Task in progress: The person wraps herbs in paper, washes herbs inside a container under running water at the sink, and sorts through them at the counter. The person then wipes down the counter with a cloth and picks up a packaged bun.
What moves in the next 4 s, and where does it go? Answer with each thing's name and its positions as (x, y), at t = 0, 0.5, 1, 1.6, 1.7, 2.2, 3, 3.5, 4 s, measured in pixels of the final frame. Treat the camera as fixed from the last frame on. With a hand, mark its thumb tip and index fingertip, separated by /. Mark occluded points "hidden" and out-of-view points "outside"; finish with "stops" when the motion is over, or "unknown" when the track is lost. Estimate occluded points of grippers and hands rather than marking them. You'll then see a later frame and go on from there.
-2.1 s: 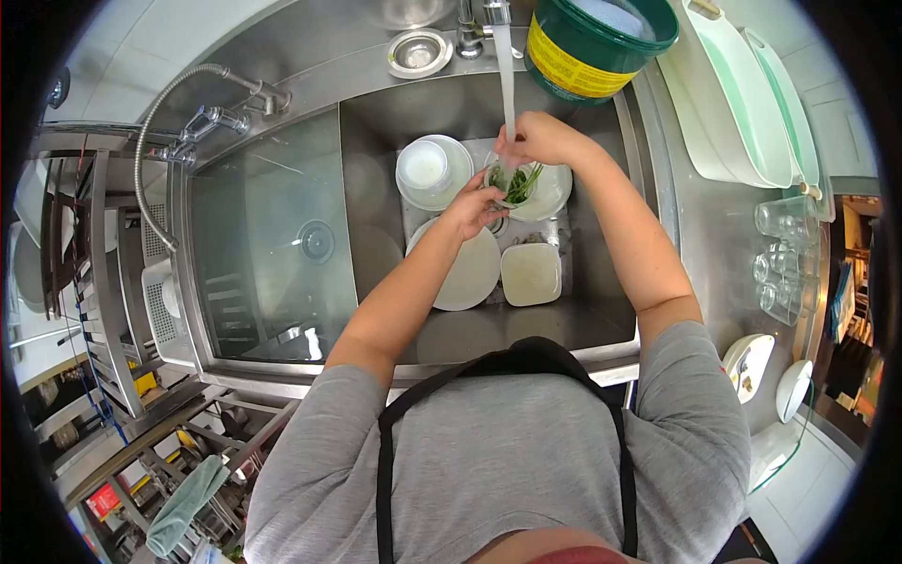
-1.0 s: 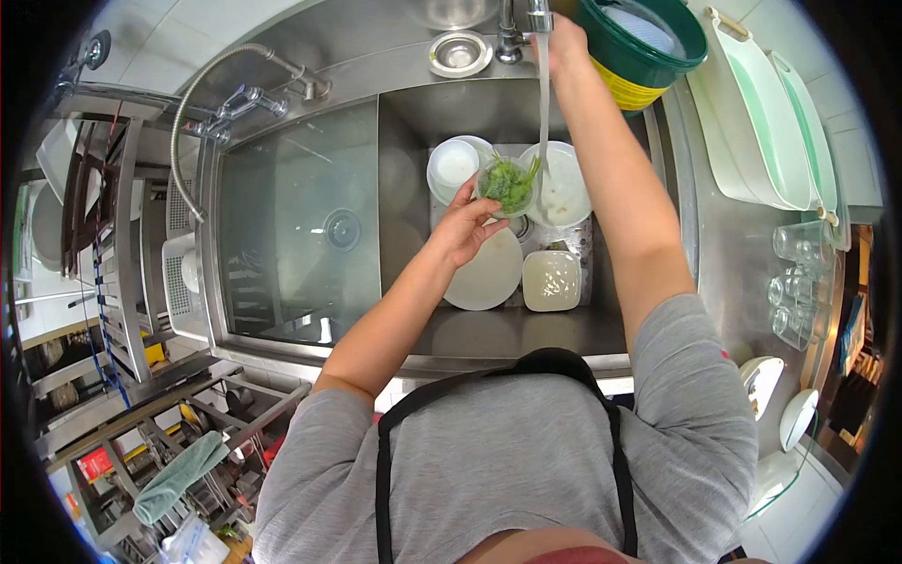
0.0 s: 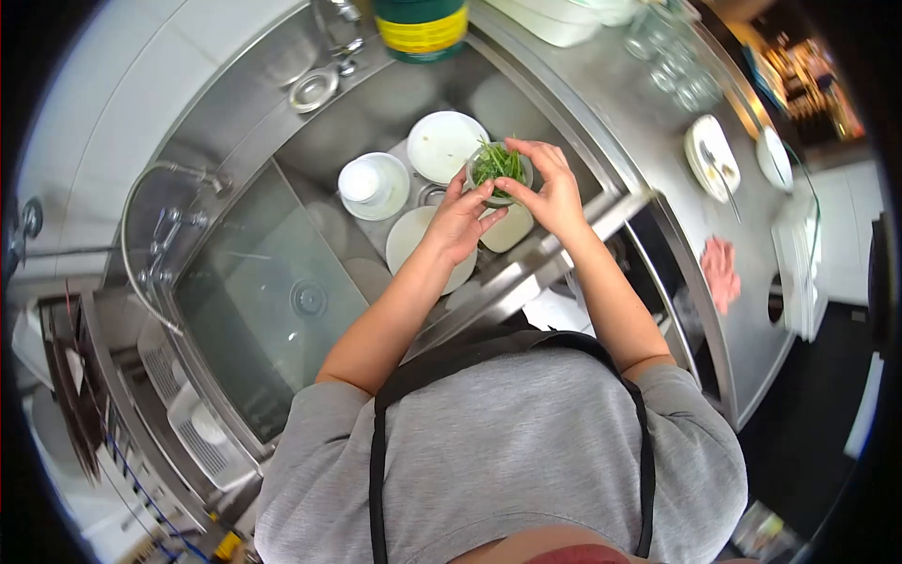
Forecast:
small clear plastic cup of green herbs: (498, 172) (617, 234) (683, 392) (621, 560) outside outside outside outside outside
left hand: (488, 185)/(480, 165) (601, 233)/(593, 209) (673, 393)/(677, 360) (623, 558)/(632, 541) outside/(622, 558) outside outside outside outside
right hand: (502, 185)/(512, 141) (626, 273)/(662, 255) (700, 415)/(708, 409) outside outside outside unknown

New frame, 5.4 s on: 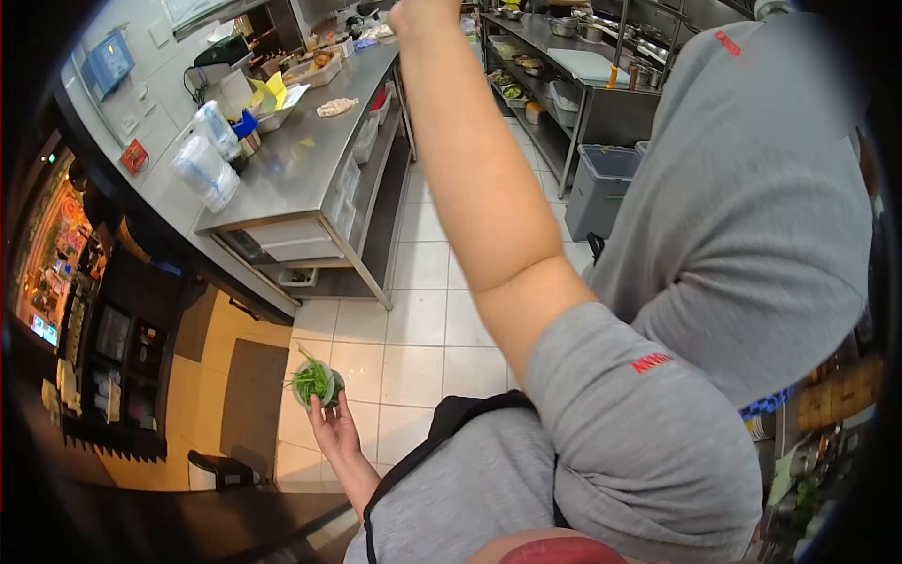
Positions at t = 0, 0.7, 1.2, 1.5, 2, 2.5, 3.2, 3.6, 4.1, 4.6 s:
small clear plastic cup of green herbs: (316, 384) (279, 218) (294, 192) (291, 176) (291, 168) (293, 160) stops
left hand: (311, 398)/(313, 388) (273, 231)/(273, 229) (286, 196)/(290, 196) (288, 179)/(291, 182) (278, 166)/(281, 167) (272, 177)/(272, 176) (284, 157)/(285, 151) (292, 152)/(296, 153) stops
right hand: outside (504, 174)/(513, 169) (527, 260)/(537, 265) (507, 211)/(517, 211) (414, 190)/(426, 190) (353, 156)/(354, 152) (288, 147)/(290, 146) (283, 146)/(287, 145) (283, 147)/(283, 145) (289, 150)/(290, 147)

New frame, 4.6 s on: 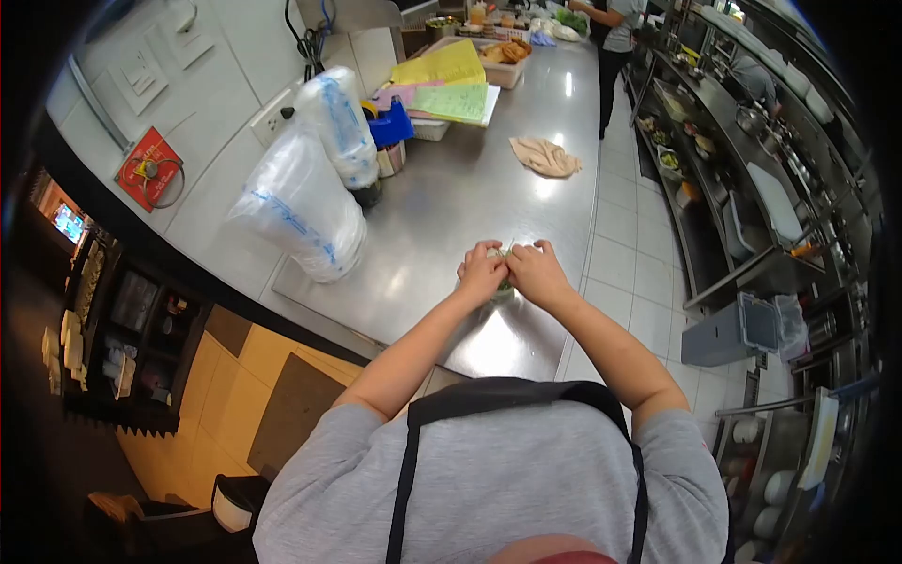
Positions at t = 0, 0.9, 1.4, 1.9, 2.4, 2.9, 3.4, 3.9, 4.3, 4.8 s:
left hand: (505, 268)/(507, 269) (491, 260)/(491, 249) (493, 283)/(487, 278) (503, 262)/(501, 258) (504, 254)/(503, 252) (506, 241)/(511, 239) (469, 274)/(476, 259) (497, 257)/(496, 252) (501, 262)/(499, 259) (504, 264)/(501, 263)
right hand: (510, 273)/(512, 266) (559, 228)/(551, 226) (514, 254)/(514, 253) (517, 244)/(519, 244) (510, 249)/(512, 249) (519, 228)/(521, 226) (526, 274)/(532, 264) (512, 261)/(518, 248) (515, 253)/(519, 248) (531, 251)/(532, 249)

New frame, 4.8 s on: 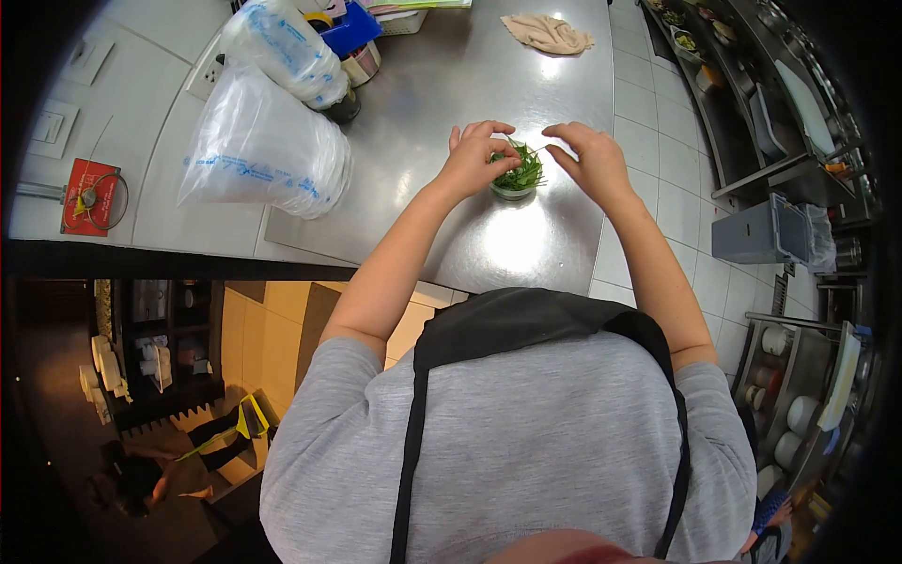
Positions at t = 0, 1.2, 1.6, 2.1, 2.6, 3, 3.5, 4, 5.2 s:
small bunch of herb stem scraps: hidden (591, 174) hidden hidden hidden hidden hidden (552, 141) (567, 119)
left hand: (517, 165)/(513, 163) (497, 181)/(504, 176) (508, 194)/(506, 186) (524, 190)/(523, 184) (527, 187)/(525, 185) (534, 182)/(531, 179) (535, 182)/(529, 181) (521, 171)/(516, 166) (536, 149)/(531, 136)
right hand: (549, 148)/(551, 145) (579, 148)/(577, 158) (538, 198)/(547, 183) (551, 179)/(557, 175) (546, 174)/(548, 167) (546, 177)/(547, 173) (544, 179)/(548, 176) (545, 128)/(547, 140) (542, 117)/(546, 125)

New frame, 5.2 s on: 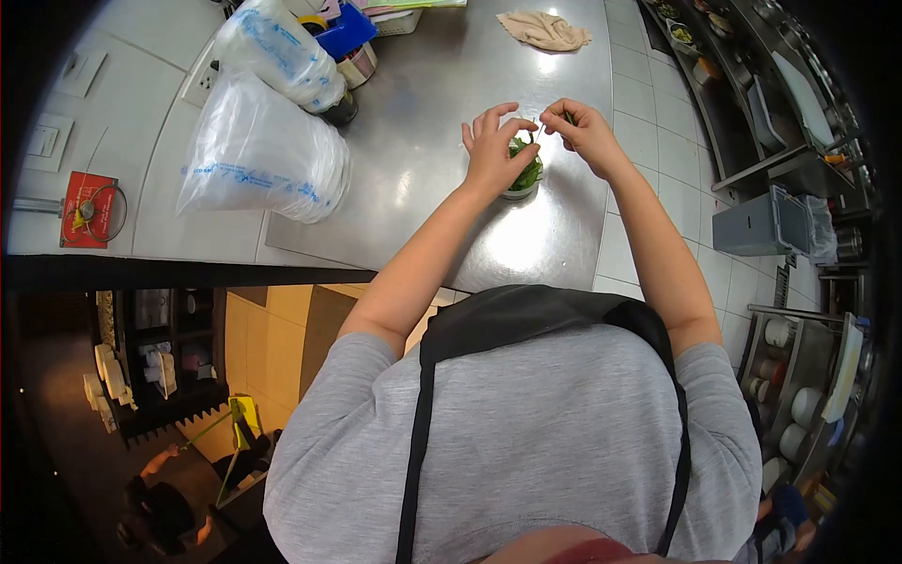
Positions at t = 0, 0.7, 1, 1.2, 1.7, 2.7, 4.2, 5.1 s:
small bunch of herb stem scraps: (567, 117) (574, 112) (577, 109) (563, 127) (536, 118) hidden (575, 129) (570, 123)
left hand: (536, 149)/(531, 135) (538, 153)/(531, 152) (538, 164)/(536, 161) (535, 167)/(537, 165) (534, 168)/(535, 165) (537, 154)/(532, 153) (524, 160)/(522, 152) (534, 144)/(534, 134)
right hand: (542, 116)/(546, 123) (546, 152)/(546, 146) (554, 108)/(556, 113) (551, 106)/(546, 109) (518, 131)/(525, 132) (548, 139)/(551, 138) (567, 108)/(563, 112) (547, 123)/(549, 127)

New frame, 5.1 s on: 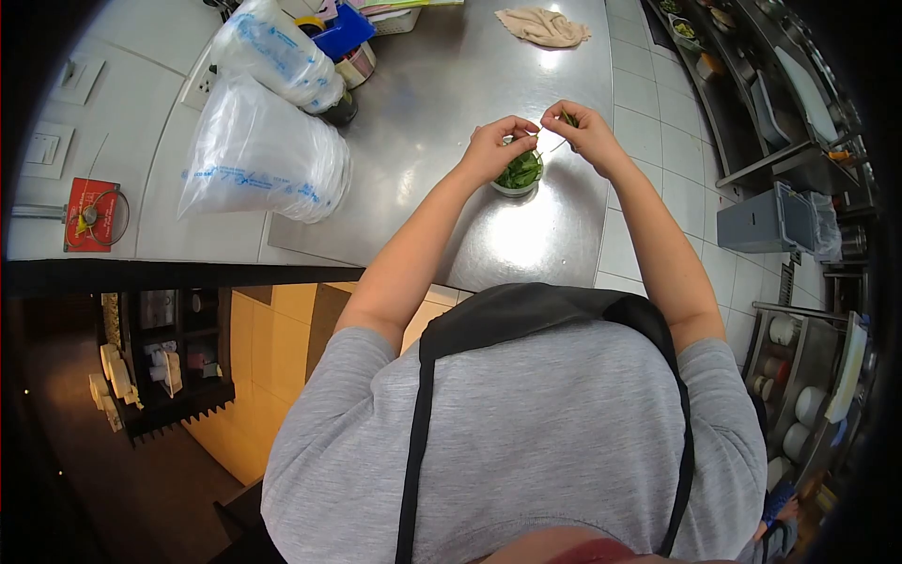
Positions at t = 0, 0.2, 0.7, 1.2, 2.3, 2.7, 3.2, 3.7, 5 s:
small clear plastic cup of green herbs: (516, 169) (516, 169) (516, 169) (516, 169) (522, 168) (545, 172) (636, 70) (702, 14) outside
small bunch of herb stem scraps: (568, 120) (570, 124) (597, 139) (621, 153) (688, 255) (758, 297) (847, 261) hidden hidden
left hand: (532, 142)/(532, 131) (531, 140)/(531, 137) (533, 142)/(531, 140) (503, 145)/(505, 128) (527, 206)/(526, 160) (533, 189)/(542, 118) (622, 89)/(631, 36) (692, 20)/outside outside
right hand: (545, 120)/(547, 124) (550, 127)/(551, 123) (546, 140)/(547, 136) (614, 129)/(613, 137) (690, 233)/(687, 239) (764, 277)/(762, 280) (854, 255)/(851, 253) unknown

